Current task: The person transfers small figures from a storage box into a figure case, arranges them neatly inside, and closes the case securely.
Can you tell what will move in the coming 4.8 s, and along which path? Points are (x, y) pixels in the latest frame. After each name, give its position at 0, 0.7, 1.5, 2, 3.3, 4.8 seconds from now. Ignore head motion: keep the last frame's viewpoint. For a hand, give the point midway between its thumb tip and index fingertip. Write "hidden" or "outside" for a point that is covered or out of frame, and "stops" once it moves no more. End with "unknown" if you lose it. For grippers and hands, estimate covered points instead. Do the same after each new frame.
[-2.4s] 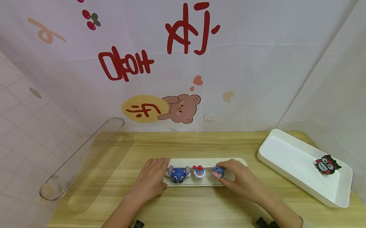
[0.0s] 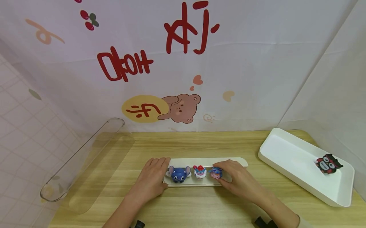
right hand: (216, 175) (223, 172) (280, 158) (308, 152) (326, 162) (335, 163)

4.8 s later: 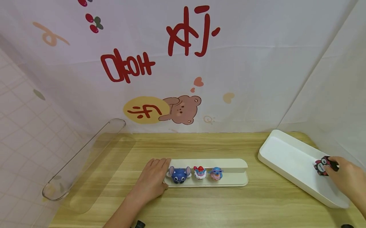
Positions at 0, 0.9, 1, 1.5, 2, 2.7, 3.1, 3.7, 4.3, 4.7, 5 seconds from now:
black and red cartoon figure: (324, 166) (323, 157) (322, 156) (313, 153) (301, 152) (280, 154) (269, 156) (254, 161) (241, 167) (235, 171) (234, 173)
right hand: (334, 164) (330, 156) (329, 154) (317, 149) (307, 152) (286, 156) (275, 157) (259, 163) (245, 169) (239, 173) (236, 173)

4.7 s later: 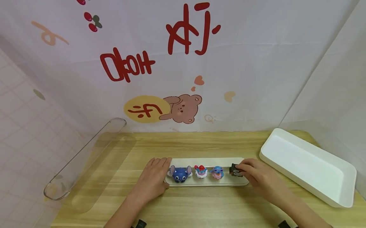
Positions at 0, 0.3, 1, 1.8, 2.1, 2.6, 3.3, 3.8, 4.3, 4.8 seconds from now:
right hand: (240, 172) (238, 172) (236, 173) (237, 173) (238, 173) (246, 166) (256, 170) (251, 175) (248, 177) (247, 179)

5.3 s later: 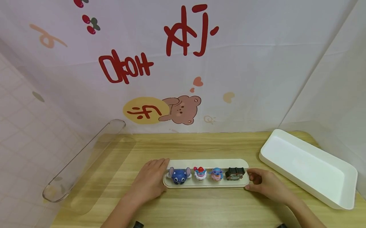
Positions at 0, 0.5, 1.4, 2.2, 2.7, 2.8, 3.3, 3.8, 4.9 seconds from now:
clear plastic case cover: (90, 165) (90, 165) (90, 165) (90, 166) (90, 167) (90, 167) (91, 165) (100, 158) (138, 141)
left hand: (167, 174) (150, 164) (101, 151) (92, 154) (93, 154) (92, 154) (93, 152) (105, 147) (142, 136)

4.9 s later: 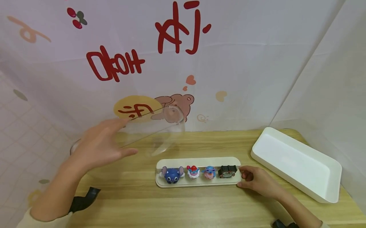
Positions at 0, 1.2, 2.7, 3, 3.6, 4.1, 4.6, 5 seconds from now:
clear plastic case cover: (129, 141) (177, 137) (199, 153) (200, 155) (201, 158) stops
left hand: (134, 136) (176, 133) (199, 146) (199, 148) (201, 152) (202, 153) (201, 154) (202, 155)

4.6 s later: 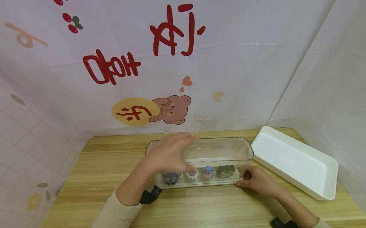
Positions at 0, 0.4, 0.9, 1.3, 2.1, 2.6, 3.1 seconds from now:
left hand: (199, 154) (199, 156) (199, 157) (200, 159) stops

